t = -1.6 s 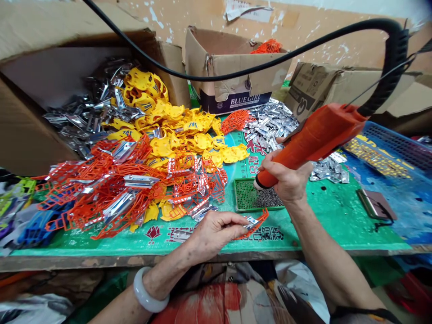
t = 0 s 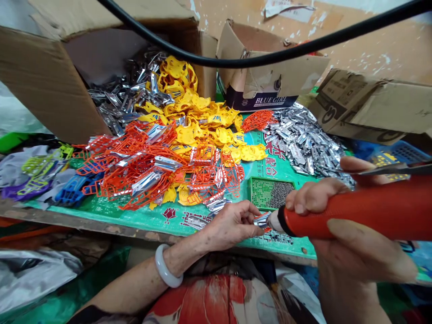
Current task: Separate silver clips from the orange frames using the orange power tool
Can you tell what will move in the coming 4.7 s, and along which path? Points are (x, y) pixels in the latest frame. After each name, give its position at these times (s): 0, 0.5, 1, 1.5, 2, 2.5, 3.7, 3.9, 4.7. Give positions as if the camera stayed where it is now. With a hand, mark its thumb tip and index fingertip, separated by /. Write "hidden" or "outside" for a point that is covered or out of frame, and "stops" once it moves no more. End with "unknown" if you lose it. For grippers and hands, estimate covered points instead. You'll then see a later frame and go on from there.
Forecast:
orange plastic frame with silver clip: (263, 222) (262, 221) (260, 222) (269, 224) (198, 160) hidden hidden hidden hidden
orange plastic lattice frame: hidden hidden hidden hidden hidden hidden hidden (270, 116) (256, 200)
left hand: (267, 234)/(263, 222) (267, 232)/(264, 225) (266, 232)/(263, 222) (263, 224)/(259, 228) (199, 175)/(199, 169) (244, 129)/(233, 128) (263, 127)/(268, 111) (277, 127)/(272, 115) (249, 180)/(260, 177)
right hand: (331, 219)/(351, 165) (315, 232)/(336, 180) (320, 233)/(334, 176) (363, 181)/(406, 142) (357, 156)/(372, 152) (355, 147)/(357, 150) (304, 148)/(305, 141) (294, 145)/(298, 142) (277, 187)/(266, 183)

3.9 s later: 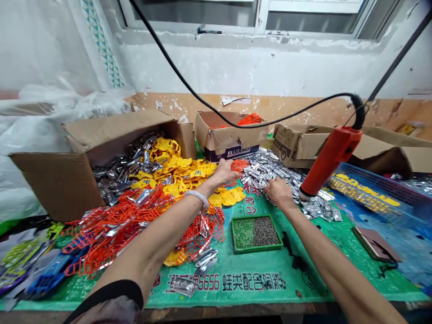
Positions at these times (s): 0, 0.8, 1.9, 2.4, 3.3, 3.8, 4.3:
orange plastic lattice frame: (237, 167) (233, 244) (225, 249) (229, 249) (233, 244) (237, 245) (232, 248)
silver clip: hidden (248, 225) (248, 233) (245, 238) (245, 242) (250, 253) (259, 258)
left hand: (243, 174)/(239, 166) (223, 226)/(233, 221) (222, 229)/(230, 224) (224, 232)/(231, 227) (238, 243)/(231, 237) (236, 241)/(233, 235) (223, 228)/(237, 227)
right hand: (264, 184)/(267, 181) (248, 228)/(243, 225) (251, 241)/(253, 233) (247, 244)/(246, 239) (254, 264)/(246, 255) (261, 267)/(256, 255) (267, 267)/(266, 256)

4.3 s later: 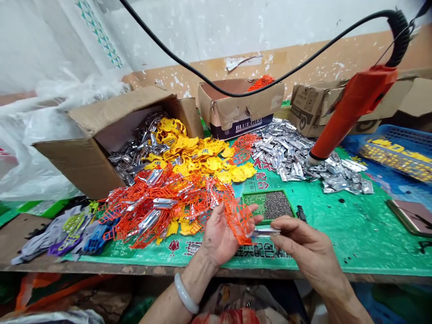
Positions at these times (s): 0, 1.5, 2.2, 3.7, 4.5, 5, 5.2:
orange plastic lattice frame: (239, 221) (245, 228) (260, 217) (257, 213) (261, 218) stops
silver clip: (266, 230) (257, 231) (258, 240) (259, 234) (265, 242) stops
left hand: (228, 203)/(244, 201) (254, 246)/(258, 224) (260, 246)/(264, 230) (260, 239)/(262, 226) (255, 247)/(267, 239) (254, 245)/(266, 239) (253, 243)/(266, 237)
right hand: (275, 239)/(274, 229) (263, 232)/(262, 228) (280, 254)/(272, 247) (270, 239)/(270, 235) (278, 248)/(275, 249) stops

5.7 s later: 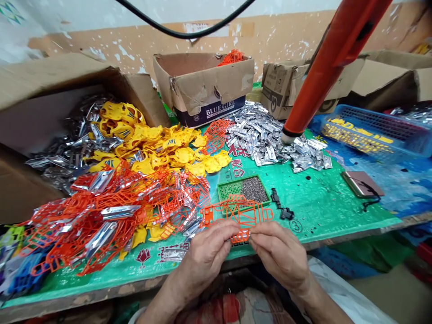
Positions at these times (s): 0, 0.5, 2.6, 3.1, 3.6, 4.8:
orange electric screwdriver: (332, 61) (332, 61) (331, 81) (254, 121) (250, 139) (250, 140)
orange plastic lattice frame: (239, 213) (240, 217) (212, 262) (214, 250) (216, 245) (218, 242)
silver clip: (242, 236) (238, 240) (217, 248) (217, 239) (219, 235) (221, 232)
left hand: (229, 241)/(242, 233) (227, 246)/(239, 231) (222, 253)/(209, 271) (224, 239)/(219, 254) (224, 236)/(220, 254) (225, 233)/(232, 243)
right hand: (255, 239)/(250, 243) (257, 242)/(247, 237) (322, 100)/(341, 62) (226, 151)/(235, 132) (223, 159)/(236, 139) (222, 161)/(233, 143)

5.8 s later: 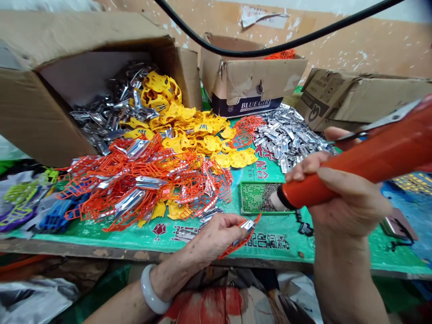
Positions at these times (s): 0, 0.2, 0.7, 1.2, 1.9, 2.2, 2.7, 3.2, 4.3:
orange electric screwdriver: (365, 160) (363, 181) (356, 193) (347, 196) (378, 214) (392, 213) (334, 151) (326, 152) (369, 233)
orange plastic lattice frame: (242, 238) (242, 238) (240, 240) (239, 243) (239, 245) (238, 248) (244, 239) (249, 230) (252, 231)
silver clip: (246, 227) (246, 227) (247, 226) (247, 228) (247, 229) (248, 230) (249, 233) (248, 231) (251, 236)
right hand: (316, 168)/(329, 142) (320, 190)/(335, 165) (304, 206)/(317, 155) (294, 210)/(306, 163) (286, 221)/(301, 180) (306, 220)/(322, 167) (281, 164)/(295, 150) (277, 164)/(292, 147) (349, 238)/(361, 175)

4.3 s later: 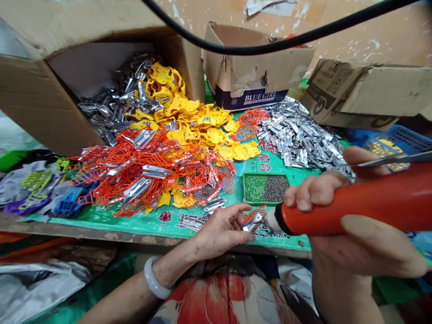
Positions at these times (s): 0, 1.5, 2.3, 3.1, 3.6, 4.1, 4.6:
orange electric screwdriver: (368, 205) (349, 219) (393, 211) (412, 91) stops
orange plastic lattice frame: (254, 219) (253, 219) (252, 219) (261, 229) (244, 258) (244, 254) (238, 243)
silver clip: (253, 223) (252, 223) (253, 229) (248, 259) (242, 286) (244, 280) (240, 266)
left hand: (256, 240)/(256, 213) (257, 235)/(262, 221) (253, 237)/(256, 237) (253, 249)/(262, 245) (229, 281)/(239, 276) (226, 276)/(239, 270) (223, 265)/(235, 259)
right hand: (348, 214)/(364, 156) (303, 225)/(322, 174) (344, 213)/(361, 159) (277, 206)/(261, 203) (218, 216)/(221, 217) (212, 215)/(214, 218) (223, 203)/(219, 205)

